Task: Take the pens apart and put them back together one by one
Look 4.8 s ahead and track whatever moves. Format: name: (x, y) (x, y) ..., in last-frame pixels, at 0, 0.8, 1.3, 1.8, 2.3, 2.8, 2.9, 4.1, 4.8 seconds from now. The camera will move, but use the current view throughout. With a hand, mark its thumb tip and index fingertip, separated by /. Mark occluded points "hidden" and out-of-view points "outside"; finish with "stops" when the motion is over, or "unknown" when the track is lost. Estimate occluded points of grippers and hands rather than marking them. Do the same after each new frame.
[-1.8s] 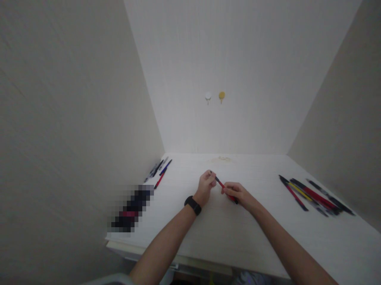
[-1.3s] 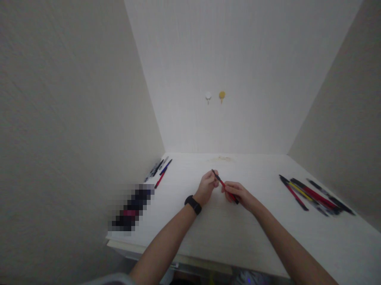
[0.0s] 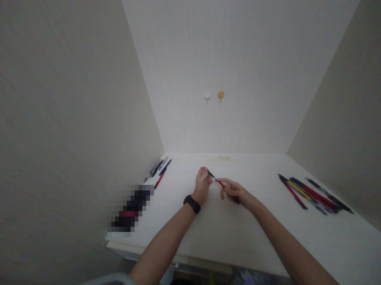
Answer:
black pen grip tip: (210, 174) (211, 173) (202, 171) (200, 171) (201, 171) (205, 170) (207, 169) hidden hidden
left hand: (209, 168)/(208, 174) (211, 169)/(210, 174) (201, 167)/(202, 170) (199, 166)/(201, 169) (199, 166)/(203, 168) (204, 170)/(207, 172) (206, 171)/(209, 172) (211, 170)/(210, 167) (219, 176)/(221, 175)
right hand: (224, 189)/(216, 182) (223, 184)/(221, 187) (223, 185)/(223, 189) (223, 185)/(223, 188) stops

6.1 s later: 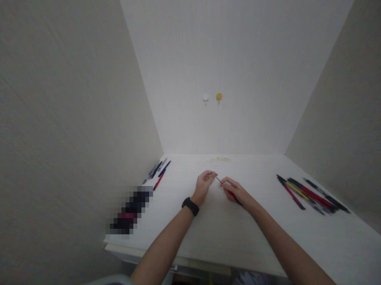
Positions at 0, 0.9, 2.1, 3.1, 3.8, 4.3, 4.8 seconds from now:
left hand: (216, 174)/(216, 176) (213, 173)/(214, 174) (209, 179)/(209, 176) (213, 179)/(210, 177) (221, 178)/(225, 178) (220, 177)/(218, 181) (218, 175)/(218, 178)

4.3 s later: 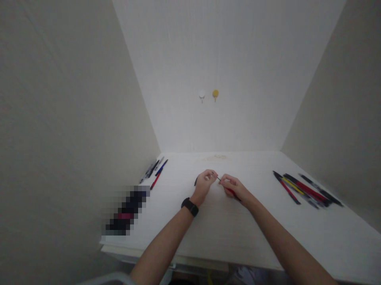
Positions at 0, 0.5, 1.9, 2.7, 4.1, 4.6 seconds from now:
red pen barrel: (229, 189) (228, 189) (228, 188) (237, 183) (231, 181) (227, 187)
thin ink refill: (218, 179) (218, 177) (207, 165) (208, 177) hidden hidden
black pen cap with clip: (238, 199) (238, 199) hidden (241, 194) (236, 191) (235, 196)
left hand: (218, 174)/(215, 179) (216, 173)/(215, 175) (210, 173)/(209, 164) (212, 187)/(218, 186) (212, 174)/(211, 168) (221, 179)/(223, 179)
right hand: (220, 182)/(223, 186) (221, 181)/(222, 185) (222, 179)/(222, 182) (232, 171)/(230, 174) (228, 174)/(229, 176) (223, 181)/(229, 183)

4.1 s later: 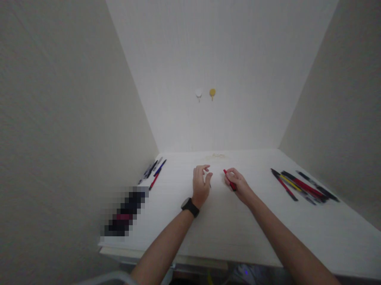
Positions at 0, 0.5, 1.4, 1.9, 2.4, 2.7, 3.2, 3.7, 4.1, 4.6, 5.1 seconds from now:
red pen barrel: (230, 180) (226, 186) (215, 177) (210, 175) (204, 173) stops
black pen cap with clip: (235, 189) (234, 195) (225, 185) (221, 182) (221, 180) (221, 179) (219, 180) (219, 182) (218, 182) (217, 180) (217, 179)
left hand: (211, 173)/(210, 167) (220, 178)/(222, 178) (213, 174)/(215, 176) (210, 172)/(211, 175) (201, 168)/(204, 172) stops
right hand: (226, 173)/(228, 174) (222, 180)/(227, 182) (222, 179)/(220, 180) (219, 183)/(219, 182) (221, 179)/(222, 182) (221, 179)/(221, 179) (220, 181)/(219, 181) (218, 186)/(218, 185) (220, 185)/(218, 181) stops

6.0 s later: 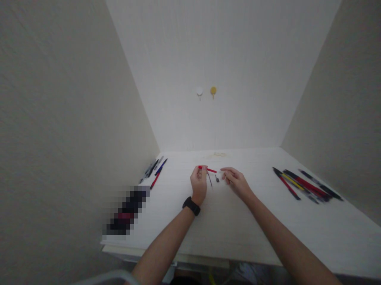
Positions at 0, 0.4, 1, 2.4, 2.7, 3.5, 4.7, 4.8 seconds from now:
red pen barrel: (208, 169) (216, 171) (221, 172) (227, 171) (228, 171) (226, 176) (225, 179) (225, 179)
left hand: (205, 167)/(208, 169) (215, 170)/(216, 171) (220, 176)/(222, 173) (220, 178)/(224, 181) (217, 175)/(220, 177) (202, 167)/(206, 169) (209, 171)/(215, 172) (204, 168)/(210, 168)
right hand: (225, 172)/(221, 171) (224, 175)/(222, 169) (228, 171)/(228, 171) (232, 169)/(233, 167) (235, 166)/(235, 166) (229, 178)/(230, 181) (229, 173)/(226, 175) (234, 173)/(232, 175)

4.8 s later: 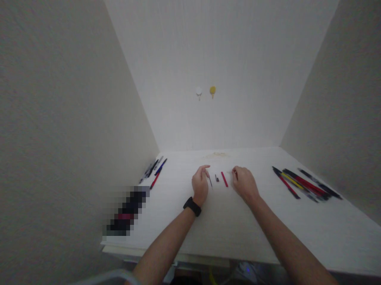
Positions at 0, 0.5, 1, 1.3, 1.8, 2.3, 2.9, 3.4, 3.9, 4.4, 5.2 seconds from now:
left hand: (204, 168)/(209, 168) (198, 168)/(198, 170) (201, 168)/(203, 169) (201, 168)/(204, 166) (208, 169)/(207, 168) (214, 173)/(215, 170) (214, 173)/(216, 168) (199, 167)/(199, 164) (196, 167)/(199, 165) (196, 168)/(200, 170) (183, 172)/(180, 178)
right hand: (234, 173)/(231, 174) (231, 179)/(231, 180) (230, 180)/(231, 183) (229, 179)/(232, 183) (226, 173)/(225, 174) (222, 177)/(217, 174) (221, 176)/(219, 178) (240, 175)/(241, 177) (236, 179)/(237, 178) (246, 172)/(250, 179) (249, 175)/(252, 181)

